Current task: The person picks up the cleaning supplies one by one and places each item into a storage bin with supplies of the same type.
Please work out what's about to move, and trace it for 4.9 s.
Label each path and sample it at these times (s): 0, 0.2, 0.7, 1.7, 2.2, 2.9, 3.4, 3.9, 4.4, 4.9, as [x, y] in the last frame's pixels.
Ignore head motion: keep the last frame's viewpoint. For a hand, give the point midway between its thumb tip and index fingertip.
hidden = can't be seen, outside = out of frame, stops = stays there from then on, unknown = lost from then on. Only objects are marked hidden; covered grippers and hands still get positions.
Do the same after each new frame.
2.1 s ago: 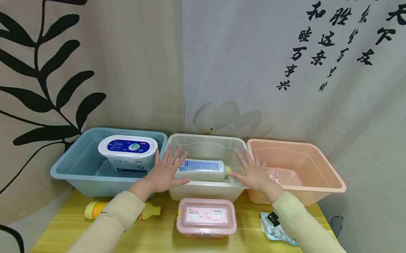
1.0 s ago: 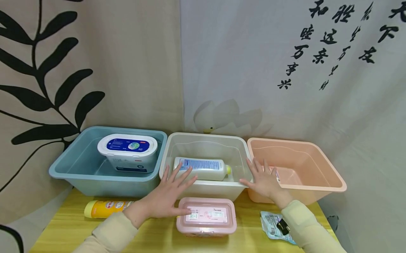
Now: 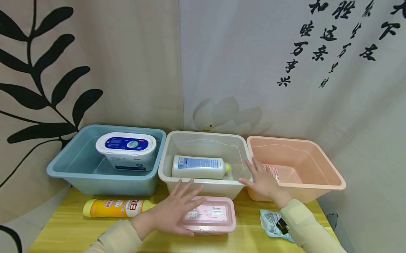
pink lidded plastic box: [206, 215] [206, 215] [206, 215] [206, 215] [206, 215] [206, 214] [203, 217] [200, 216] [195, 212] [188, 208]
left hand: [198, 214] [200, 218] [205, 226] [206, 221] [206, 220] [205, 220] [201, 224] [197, 223] [192, 218] [185, 216]

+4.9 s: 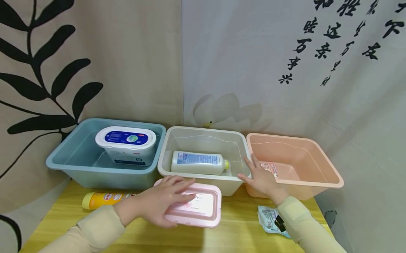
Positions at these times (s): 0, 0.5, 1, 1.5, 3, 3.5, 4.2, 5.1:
pink lidded plastic box: [187, 203] [176, 199] [160, 186] [138, 167] [121, 147] [119, 150] [121, 155] [120, 158]
left hand: [184, 210] [173, 207] [158, 193] [138, 173] [125, 149] [125, 150] [126, 156] [124, 160]

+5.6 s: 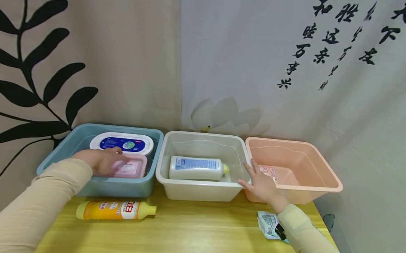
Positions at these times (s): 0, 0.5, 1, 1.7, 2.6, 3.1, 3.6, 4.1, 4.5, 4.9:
left hand: [120, 167] [117, 163] [125, 161] [116, 164] [80, 177] [70, 192] [70, 204] [91, 213] [99, 215] [95, 214]

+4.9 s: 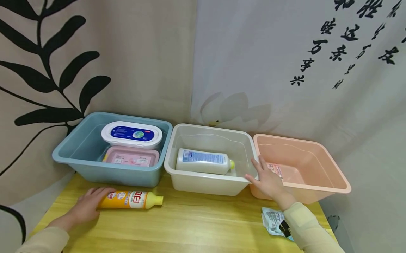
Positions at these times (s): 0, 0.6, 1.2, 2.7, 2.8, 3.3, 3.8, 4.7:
yellow-orange detergent bottle: [125, 200] [127, 202] [130, 202] [152, 197] [154, 195] [158, 187] [165, 173] [183, 153]
left hand: [104, 201] [103, 206] [110, 200] [126, 193] [127, 191] [128, 182] [133, 169] [151, 147]

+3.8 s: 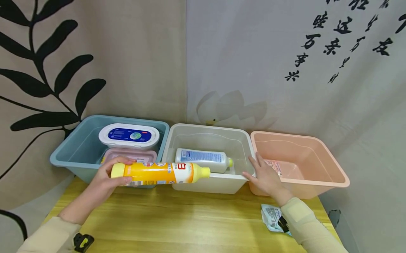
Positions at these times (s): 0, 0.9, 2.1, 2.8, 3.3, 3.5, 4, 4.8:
yellow-orange detergent bottle: [160, 173] [178, 152] [199, 140] [208, 141] [208, 141] [207, 141] [206, 142] [205, 144]
left hand: [129, 170] [147, 147] [179, 129] [196, 129] [199, 131] [198, 132] [195, 133] [191, 138]

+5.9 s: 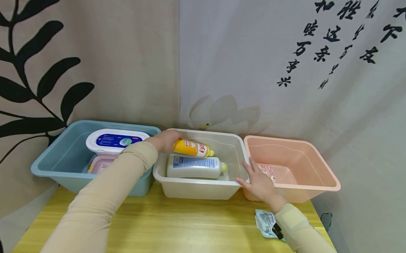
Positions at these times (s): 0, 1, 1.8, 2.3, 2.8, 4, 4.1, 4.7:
left hand: [177, 146] [176, 149] [175, 150] [176, 143] [170, 141] [160, 150] [159, 154] [156, 170]

